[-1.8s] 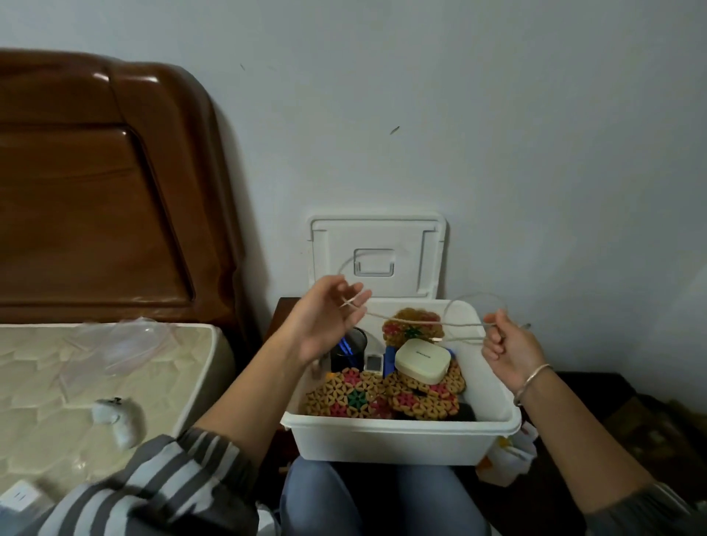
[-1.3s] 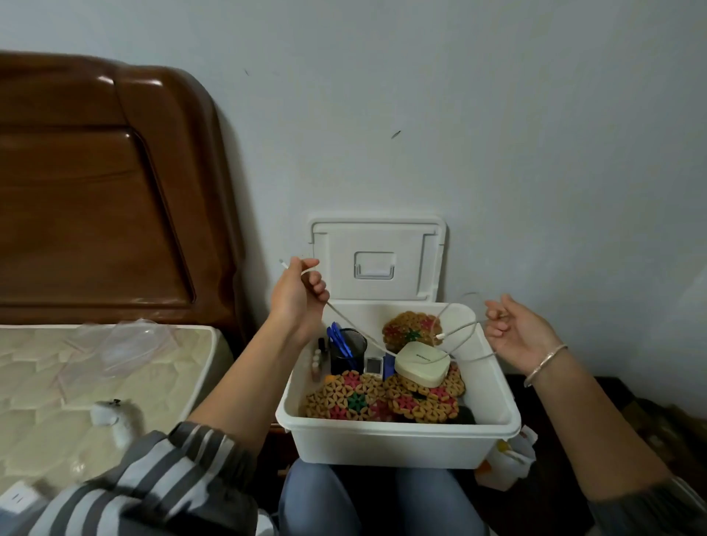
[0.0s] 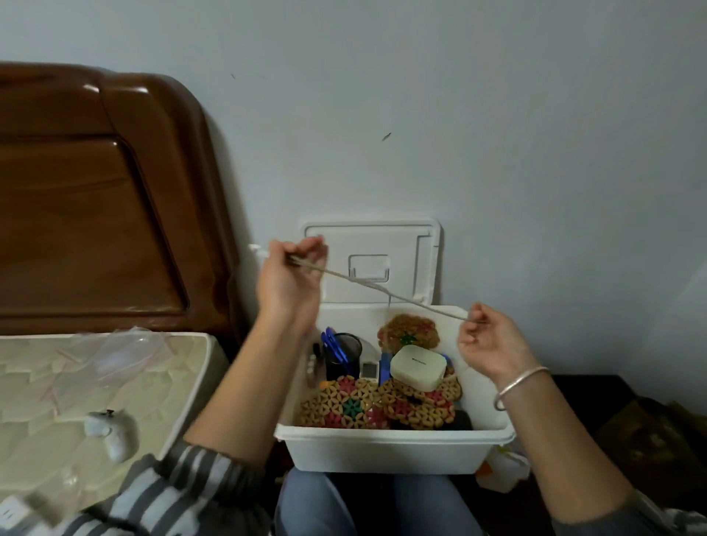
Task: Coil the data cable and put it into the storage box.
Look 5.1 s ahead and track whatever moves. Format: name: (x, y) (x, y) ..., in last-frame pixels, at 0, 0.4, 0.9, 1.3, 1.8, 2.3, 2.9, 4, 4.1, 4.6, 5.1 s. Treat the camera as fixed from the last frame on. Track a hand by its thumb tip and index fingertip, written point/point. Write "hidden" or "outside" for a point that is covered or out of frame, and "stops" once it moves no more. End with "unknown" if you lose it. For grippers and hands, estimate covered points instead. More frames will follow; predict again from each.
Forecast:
white data cable: (381, 290) (376, 312) (386, 405) (410, 396) (352, 359) (369, 369) (360, 363) (340, 331) (343, 325) (346, 329) (346, 338)
left hand: (279, 241)/(292, 250) (228, 291)/(240, 295) (319, 289)/(340, 299) (370, 290)/(397, 302) (269, 308)/(277, 322) (321, 320)/(332, 343) (365, 331)/(376, 336) (327, 327)/(337, 323) (324, 328)/(331, 324) (343, 348)/(340, 347) (322, 339)/(324, 333)
right hand: (472, 304)/(475, 307) (524, 287)/(524, 302) (439, 292)/(420, 283) (372, 313)/(371, 303) (388, 370)/(381, 367) (409, 296)/(415, 313) (374, 300)/(329, 331) (353, 318)/(361, 319) (357, 308)/(365, 309) (350, 311)/(354, 314) (331, 344)/(340, 341)

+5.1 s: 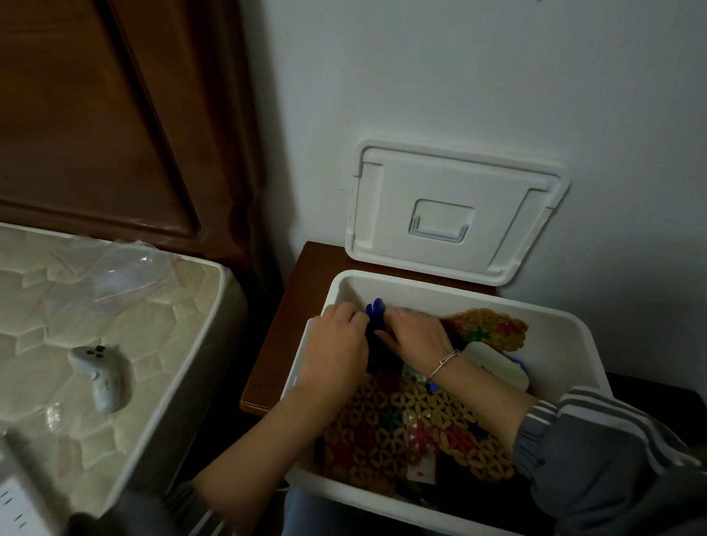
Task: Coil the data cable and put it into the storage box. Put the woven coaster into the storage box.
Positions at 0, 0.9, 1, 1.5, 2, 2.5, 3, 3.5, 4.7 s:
white data cable: (398, 327) (392, 340) (392, 340) (392, 340) (392, 340) hidden hidden hidden hidden
stack of woven coasters: (378, 429) (378, 429) (378, 429) (393, 420) (394, 424) (410, 407) (421, 406) (379, 391) (371, 384)
woven flower coaster: (464, 442) (464, 442) (464, 442) (461, 431) (470, 420) (502, 420) (435, 393) (379, 383) (374, 376)
woven flower coaster: hidden (580, 479) (580, 479) (580, 479) (580, 479) (580, 479) (580, 479) (580, 479) (517, 455)
cream square case: (495, 367) (495, 367) (495, 367) (495, 367) (495, 367) (495, 367) (495, 367) (492, 383) (479, 376)
left hand: (368, 330)/(372, 319) (368, 405)/(363, 376) (368, 411)/(360, 378) (368, 388)/(363, 386) (389, 412)/(379, 400) (405, 379)/(404, 376) (387, 347)/(434, 376) (365, 383)/(366, 364) (358, 380)/(360, 358)
right hand: (376, 327)/(387, 323) (547, 405)/(539, 392) (526, 426)/(519, 409) (455, 465)/(460, 406) (486, 435)/(476, 418) (543, 424)/(537, 427) (443, 447)/(435, 412) (492, 399)/(518, 374) (509, 387)/(521, 388)

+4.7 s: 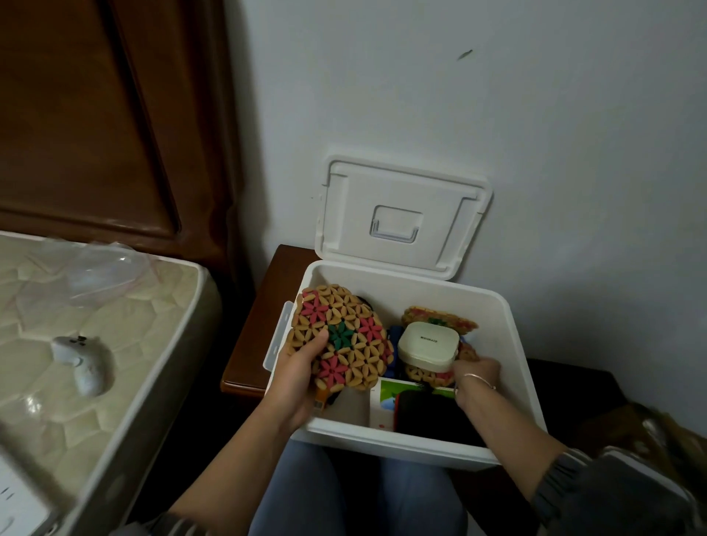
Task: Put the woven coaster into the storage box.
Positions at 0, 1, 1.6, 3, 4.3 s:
stack of woven coasters: (340, 337) (387, 347) (353, 343) (310, 325) (289, 320)
woven flower coaster: (444, 369) (420, 348) (376, 327) hidden hidden
woven flower coaster: (440, 320) (440, 320) (427, 317) (314, 320) hidden
white and green carton: (386, 400) (386, 400) (386, 400) (386, 400) (342, 352)
black pouch: (433, 418) (433, 418) (433, 418) (433, 418) (351, 397)
left hand: (330, 334)/(331, 323) (335, 321)/(367, 331) (342, 345)/(348, 334) (296, 327)/(301, 314) (268, 326)/(282, 313)
right hand: (451, 352)/(461, 355) (439, 331)/(427, 323) (448, 324)/(440, 313) (400, 386)/(390, 348) (336, 393)/(339, 353)

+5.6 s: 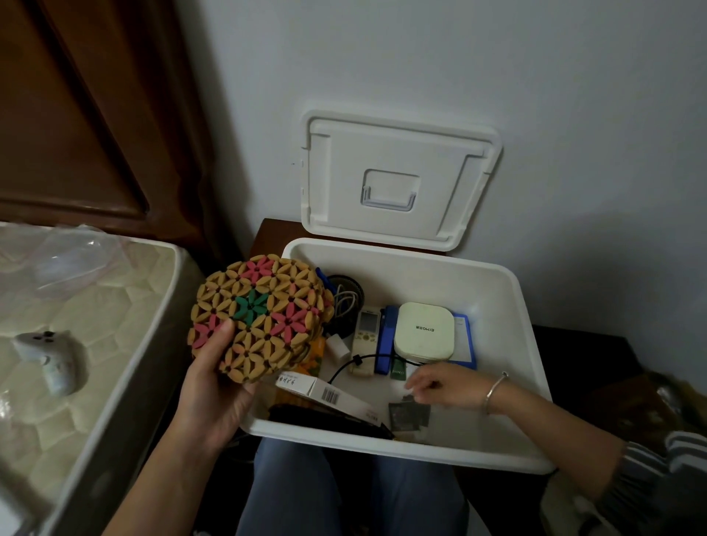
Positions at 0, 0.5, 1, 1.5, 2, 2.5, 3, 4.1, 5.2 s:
small gray packets: (409, 417) (409, 417) (409, 417) (409, 417) (409, 417) (403, 419) (391, 417) (393, 295) (395, 301)
right hand: (412, 398)/(403, 390) (451, 449)/(448, 445) (411, 403)/(418, 410) (409, 376)/(401, 368) (409, 437)/(407, 383) (397, 444)/(399, 416) (388, 442)/(384, 428) (394, 310)/(396, 295) (407, 320)/(393, 298)

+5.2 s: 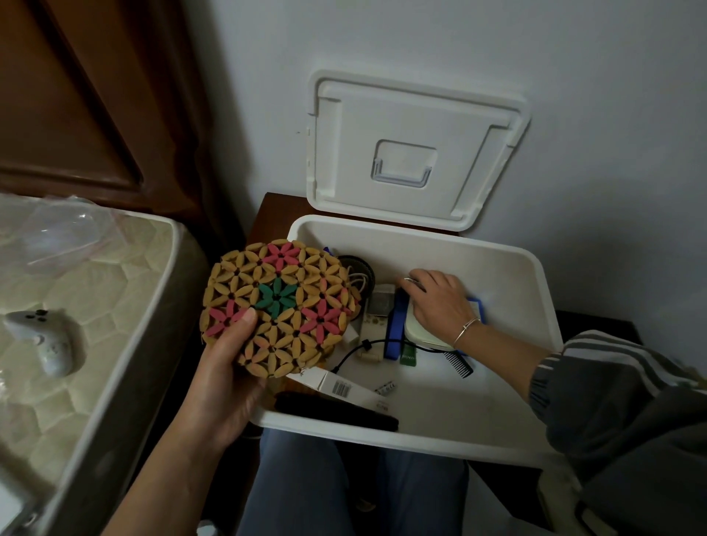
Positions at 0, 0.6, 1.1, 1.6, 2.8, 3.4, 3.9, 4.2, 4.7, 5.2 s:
white plastic storage box: (413, 337) (413, 337) (413, 337) (419, 337) (393, 253) (391, 242) stops
stack of woven coasters: (278, 305) (284, 302) (393, 349) (261, 370) (218, 381) (331, 409) (364, 333) (366, 327) stops
small gray packets: (407, 284) (377, 210) stops
left hand: (252, 318)/(266, 295) (264, 310)/(272, 287) (374, 357)/(360, 306) (240, 386)/(253, 339) (199, 395)/(213, 356) (309, 416)/(309, 344) (349, 352)/(341, 323) (351, 338)/(341, 305) (348, 302)/(338, 300) (320, 307)/(329, 302)
right hand: (419, 304)/(404, 280) (422, 301)/(412, 300) (428, 369)/(425, 309) (420, 453)/(400, 410) (412, 304)/(390, 295) (381, 405)/(372, 329) (380, 350)/(396, 315) (380, 341)/(402, 304) (373, 348)/(398, 310) (371, 347)/(399, 310)

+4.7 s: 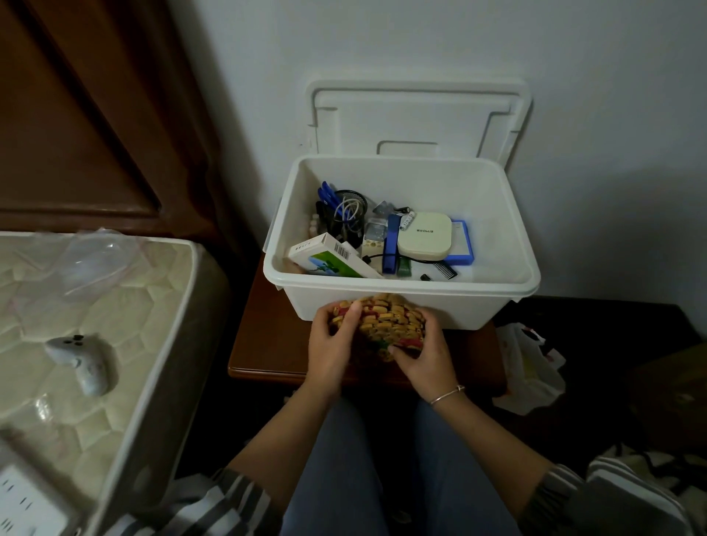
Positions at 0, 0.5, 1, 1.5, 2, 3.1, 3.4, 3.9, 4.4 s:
stack of woven coasters: (379, 325) (382, 325) (384, 324) (379, 321) (382, 322) (373, 324) (363, 323) (347, 329) (370, 392)
left hand: (358, 303)/(350, 302) (333, 311)/(342, 306) (341, 306)/(341, 305) (341, 302)/(336, 302) (380, 314)/(348, 303) (354, 342)/(343, 319) (347, 341)/(333, 320) (347, 354)/(344, 328) (331, 352)/(359, 368)
right hand: (390, 349)/(412, 308) (388, 348)/(413, 308) (388, 350)/(409, 309) (388, 348)/(407, 308) (386, 350)/(418, 306) (410, 361)/(427, 341) (383, 481)/(365, 406) (407, 364)/(400, 360) (394, 369)/(403, 358)

